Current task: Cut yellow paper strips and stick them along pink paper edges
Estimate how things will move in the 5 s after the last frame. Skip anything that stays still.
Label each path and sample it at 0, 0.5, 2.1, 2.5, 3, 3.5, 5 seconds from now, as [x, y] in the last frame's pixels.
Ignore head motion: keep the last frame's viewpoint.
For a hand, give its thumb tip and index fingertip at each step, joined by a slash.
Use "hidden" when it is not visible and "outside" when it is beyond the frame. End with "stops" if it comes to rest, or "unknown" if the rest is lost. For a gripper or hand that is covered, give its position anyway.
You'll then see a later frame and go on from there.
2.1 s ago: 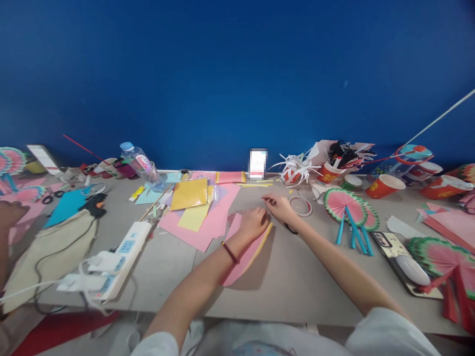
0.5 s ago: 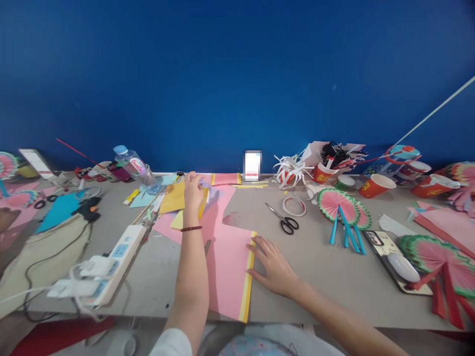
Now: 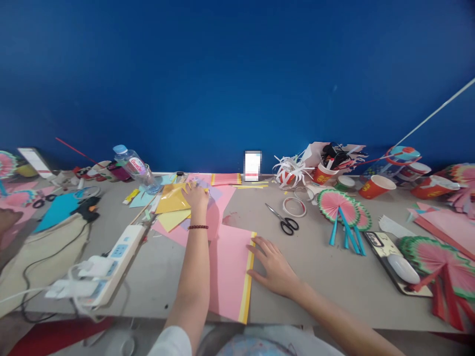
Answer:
yellow paper sheet: hidden hidden [239, 221] [250, 222] [251, 224] [244, 216] [225, 204]
black-handled scissors: [284, 221] [284, 221] [284, 221] [284, 221] [284, 221] [282, 220] [260, 239]
left hand: [206, 191]/[202, 189] [211, 188]/[212, 190] [243, 215]/[245, 213] [244, 216]/[247, 209] [252, 216]/[249, 215] [243, 211]/[242, 215] [224, 200]/[220, 197]
right hand: [250, 271]/[247, 248] [250, 271]/[247, 248] [255, 225]/[253, 218] [259, 215]/[257, 222] [260, 218]/[257, 220] [286, 221]/[287, 220] [256, 240]/[261, 245]

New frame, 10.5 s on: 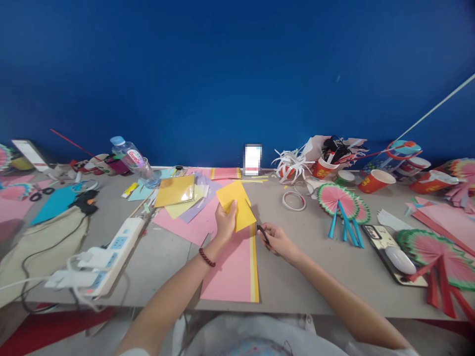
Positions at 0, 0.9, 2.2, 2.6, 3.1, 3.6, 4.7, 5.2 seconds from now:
yellow paper sheet: [236, 206] [240, 208] [243, 211] [245, 213] [247, 214] [247, 214] [251, 217] [250, 217]
left hand: [236, 201]/[234, 200] [240, 203]/[238, 202] [244, 205]/[241, 203] [248, 207]/[244, 205] [250, 208]/[247, 207] [251, 209]/[248, 208] [253, 213]/[251, 211] [254, 212]/[251, 210]
right hand: [256, 231]/[262, 236] [258, 228]/[263, 235] [259, 227]/[263, 234] [261, 225]/[264, 232] [261, 224]/[264, 230] [262, 224]/[265, 230] [264, 221]/[267, 228] [264, 220]/[267, 228]

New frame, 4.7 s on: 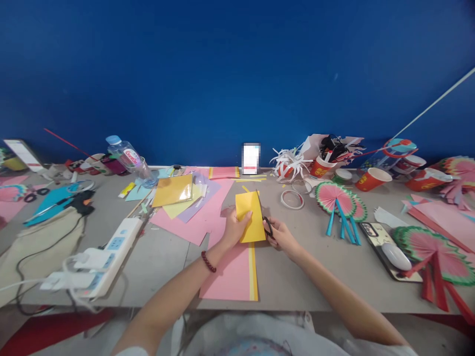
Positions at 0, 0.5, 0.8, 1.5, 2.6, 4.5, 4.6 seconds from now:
yellow paper sheet: [250, 217] [249, 216] [249, 216] [239, 207] hidden hidden [179, 207]
black-handled scissors: [265, 221] [265, 220] [266, 219] [250, 236] stops
left hand: [252, 212]/[249, 210] [253, 211]/[250, 209] [253, 211]/[249, 210] [237, 204]/[235, 207] unknown
right hand: [263, 220]/[266, 227] [263, 219]/[266, 227] [263, 218]/[266, 226] [259, 241]/[254, 238] stops

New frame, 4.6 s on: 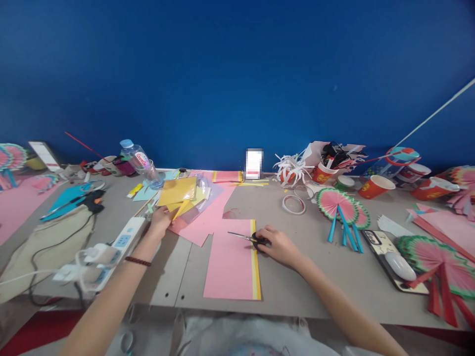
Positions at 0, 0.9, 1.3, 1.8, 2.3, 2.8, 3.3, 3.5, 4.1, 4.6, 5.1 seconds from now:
pink paper sheet with yellow edge: [233, 259] [233, 259] [239, 255] [248, 240] [262, 226] [259, 227] [258, 226] [259, 229] [259, 236] [249, 231] [261, 226]
black-handled scissors: [252, 238] [251, 239] [264, 221] [269, 223] [268, 235] [255, 222] [248, 229] [248, 231] [245, 233] [246, 219] [254, 211]
white tape roll: [294, 205] [294, 205] [294, 205] [294, 205] [294, 205] [294, 205] [294, 205] [294, 205] [294, 208] [296, 202] [285, 203]
left hand: [183, 207]/[174, 211] [202, 213]/[200, 206] [256, 259]/[254, 240] [271, 271]/[277, 249] [244, 237]/[252, 229] [251, 247]/[247, 230] [251, 249]/[251, 222] [251, 252]/[250, 224] [255, 251]/[253, 226] [240, 234]/[254, 229] [266, 253]/[269, 231]
right hand: [259, 245]/[255, 241] [259, 245]/[254, 239] [265, 229]/[264, 230] [272, 228]/[267, 224] [276, 243]/[276, 244] [258, 226]/[264, 232] [250, 235]/[254, 238] [267, 222]/[265, 220] [292, 214]/[292, 215] [290, 212]/[288, 210] [279, 216]/[277, 213]

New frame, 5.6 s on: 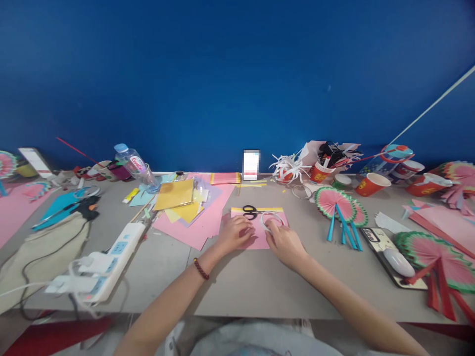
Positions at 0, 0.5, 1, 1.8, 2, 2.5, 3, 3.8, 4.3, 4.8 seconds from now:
white tape roll: [272, 223] [270, 228] [265, 227] [263, 227] [263, 227] [262, 229] [252, 231] stops
left hand: [256, 232]/[256, 229] [256, 231]/[257, 226] [254, 229]/[251, 231] [244, 232]/[247, 225] [243, 231]/[245, 228] [225, 224]/[229, 226] [228, 258]/[236, 252] [229, 263]/[237, 252] [226, 261]/[233, 253] [226, 261]/[232, 254]
right hand: [269, 232]/[266, 227] [265, 240]/[264, 236] [261, 236]/[266, 235] [256, 233]/[255, 235] [255, 234]/[254, 236] [255, 236]/[253, 238] [245, 240]/[246, 245] [237, 239]/[240, 244] stops

